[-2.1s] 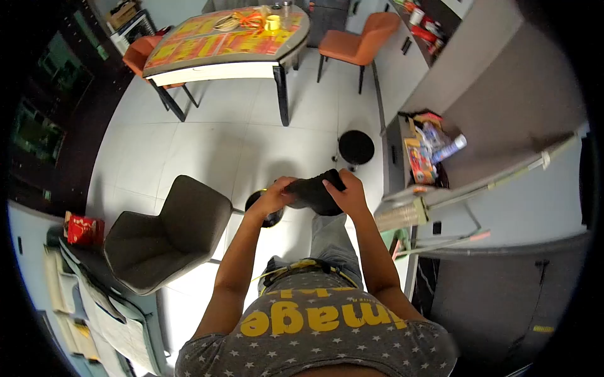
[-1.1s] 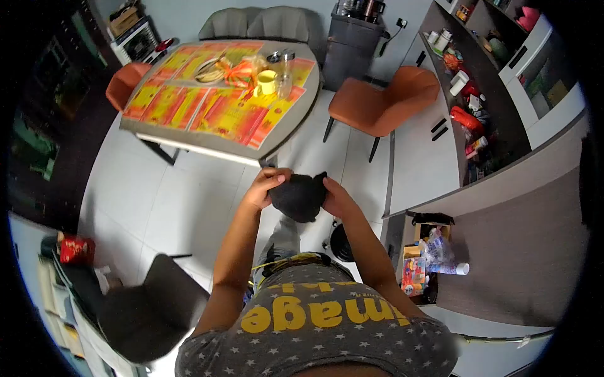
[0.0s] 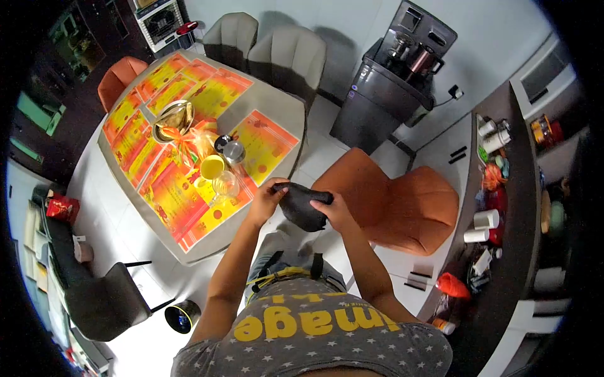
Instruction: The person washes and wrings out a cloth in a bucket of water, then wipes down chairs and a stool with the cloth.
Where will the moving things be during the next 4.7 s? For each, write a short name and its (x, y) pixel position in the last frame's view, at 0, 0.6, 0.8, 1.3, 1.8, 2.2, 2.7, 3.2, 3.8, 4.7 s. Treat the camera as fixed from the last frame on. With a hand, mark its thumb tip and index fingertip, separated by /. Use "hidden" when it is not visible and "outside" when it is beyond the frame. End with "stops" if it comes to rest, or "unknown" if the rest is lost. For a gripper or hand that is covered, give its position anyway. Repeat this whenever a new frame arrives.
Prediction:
black and yellow cloth: (303, 206) (330, 136) (327, 124) (312, 119) (334, 54) (332, 53) (323, 42) (317, 19) (310, 19) (273, 24)
grey padded chair: (287, 61) (287, 61) (287, 61) (287, 61) (287, 61) (287, 61) (286, 55) (287, 48) (286, 48) (286, 56)
left hand: (287, 190)/(289, 183) (283, 144)/(283, 125) (279, 143)/(279, 124) (275, 121)/(273, 104) (291, 74)/(284, 64) (302, 51)/(294, 41) (291, 27)/(281, 22) (295, 21)/(288, 22) (296, 21)/(288, 21) (253, 43)/(245, 46)
right hand: (312, 204)/(313, 197) (341, 137)/(343, 124) (338, 124)/(334, 117) (313, 95)/(312, 93) (326, 40)/(327, 37) (319, 39)/(323, 39) (313, 36)/(316, 36) (305, 16)/(303, 18) (298, 16)/(296, 17) (253, 19)/(259, 21)

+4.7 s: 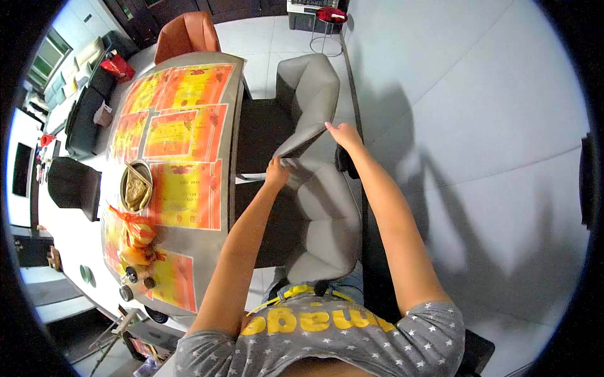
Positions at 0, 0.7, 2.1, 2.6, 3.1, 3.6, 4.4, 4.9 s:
black and yellow cloth: (344, 162) (330, 142) (393, 128) (407, 105) (400, 83) (352, 25) outside hidden
grey padded chair: (293, 111) (292, 109) (336, 102) (340, 99) (335, 97) (311, 63) (302, 27) (302, 29)
grey padded chair: (310, 221) (310, 221) (288, 188) (279, 189) (272, 173) stops
left hand: (288, 166)/(278, 155) (305, 159)/(280, 145) (316, 143)/(315, 132) (311, 137)/(310, 129) (317, 98)/(302, 90) (364, 64)/(340, 49) (344, 9)/(329, 2) (315, 8)/(309, 7)
right hand: (325, 126)/(338, 131) (324, 112)/(333, 117) (390, 94)/(398, 100) (392, 76)/(402, 79) (382, 63)/(389, 64) (328, 15)/(333, 14) outside outside

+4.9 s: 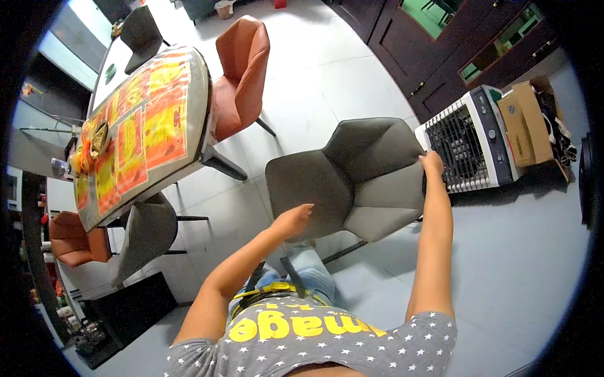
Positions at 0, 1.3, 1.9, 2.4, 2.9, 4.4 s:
black and yellow cloth: hidden (371, 245) (409, 168) (400, 94) (392, 67) (276, 154)
grey padded chair: (347, 181) (366, 179) (364, 106) (352, 64) (344, 56) (317, 65)
left hand: (307, 217)/(311, 204) (351, 133)/(346, 122) (315, 72)/(307, 67) (308, 44)/(301, 43) (301, 42)/(292, 39) (212, 251)/(201, 251)
right hand: (421, 156)/(428, 157) (381, 226)/(385, 231) (411, 143)/(417, 141) (395, 76)/(400, 75) (384, 54)/(386, 53) (247, 145)/(252, 143)

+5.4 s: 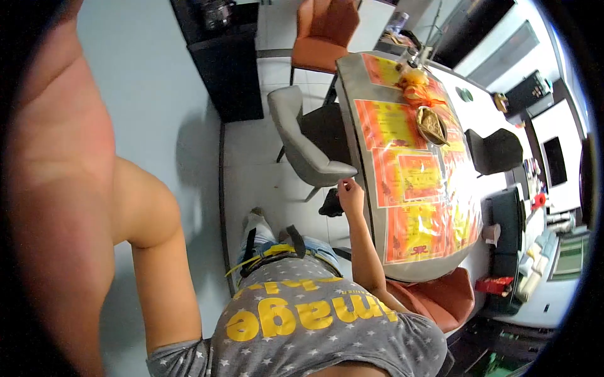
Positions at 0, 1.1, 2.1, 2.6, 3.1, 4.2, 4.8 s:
black and yellow cloth: (331, 204) (326, 187) (308, 256) (316, 331) outside outside outside
grey padded chair: (310, 139) (308, 147) (254, 207) (272, 257) (300, 310) (345, 336) (331, 338)
right hand: (340, 181)/(341, 183) (338, 164)/(329, 172) (305, 222)/(302, 227) (326, 303)/(321, 302) (346, 369)/(340, 364) outside outside

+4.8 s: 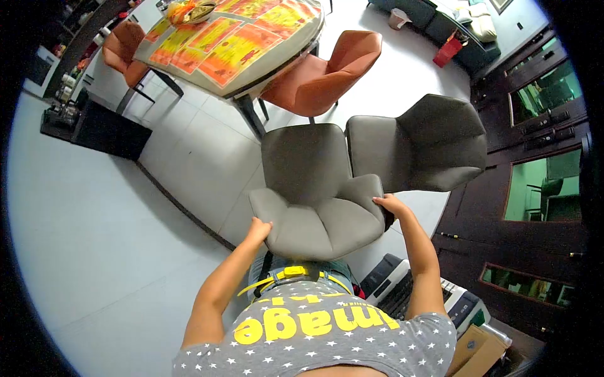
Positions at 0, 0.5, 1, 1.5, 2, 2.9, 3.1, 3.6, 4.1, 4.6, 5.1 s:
black and yellow cloth: (388, 219) (386, 211) (166, 152) (129, 117) (125, 80) (108, 68) (113, 59) (120, 49) (132, 34) (138, 32) (123, 40)
grey padded chair: (313, 196) (311, 195) (308, 176) (308, 176) (308, 176) hidden hidden hidden hidden hidden hidden
orange padded chair: (126, 53) (126, 53) (126, 53) (126, 53) (126, 53) (126, 53) (126, 53) (126, 53) (122, 49) (125, 49) (110, 59)
left hand: (269, 223)/(256, 221) (239, 196)/(237, 194) (164, 166)/(169, 141) (125, 115)/(127, 113) (118, 82)/(121, 81) (100, 77)/(100, 77) (102, 73)/(101, 73) (95, 68)/(93, 68) (104, 59)/(99, 62) (109, 61)/(106, 64) (99, 76)/(97, 79)
right hand: (372, 199)/(376, 203) (359, 187)/(370, 190) (176, 123)/(175, 132) (132, 106)/(137, 106) (127, 78)/(126, 75) (109, 61)/(110, 62) (113, 52)/(116, 53) (120, 44)/(121, 43) (128, 31)/(132, 26) (135, 30)/(138, 27) (119, 40)/(122, 38)

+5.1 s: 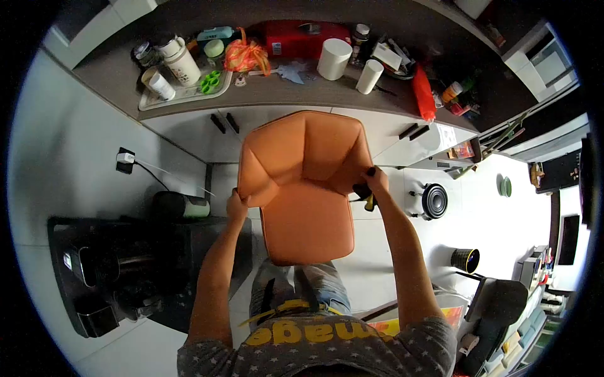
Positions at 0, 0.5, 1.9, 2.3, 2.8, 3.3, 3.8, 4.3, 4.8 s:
black and yellow cloth: (364, 192) (317, 179) (440, 265) (451, 254) (464, 218) (437, 221) (444, 222) (474, 246) (447, 249)
orange padded chair: (304, 185) (263, 186) (421, 168) stops
round black wheeled stool: (434, 201) (434, 201) (434, 201) (434, 201) (434, 201) (435, 202) (444, 206) (480, 233) (457, 257)
left hand: (249, 195)/(239, 190) (212, 195)/(204, 194) (460, 219)/(459, 217) (468, 203)/(466, 202) (462, 180)/(461, 178) (436, 190)/(434, 182) (449, 194)/(446, 187) (493, 219)/(490, 214) (477, 252)/(476, 250)
right hand: (362, 174)/(370, 171) (312, 162)/(322, 156) (453, 262)/(451, 264) (461, 252)/(460, 254) (470, 217)/(471, 221) (443, 216)/(442, 223) (451, 219)/(447, 221) (481, 250)/(475, 252) (454, 267)/(438, 266)

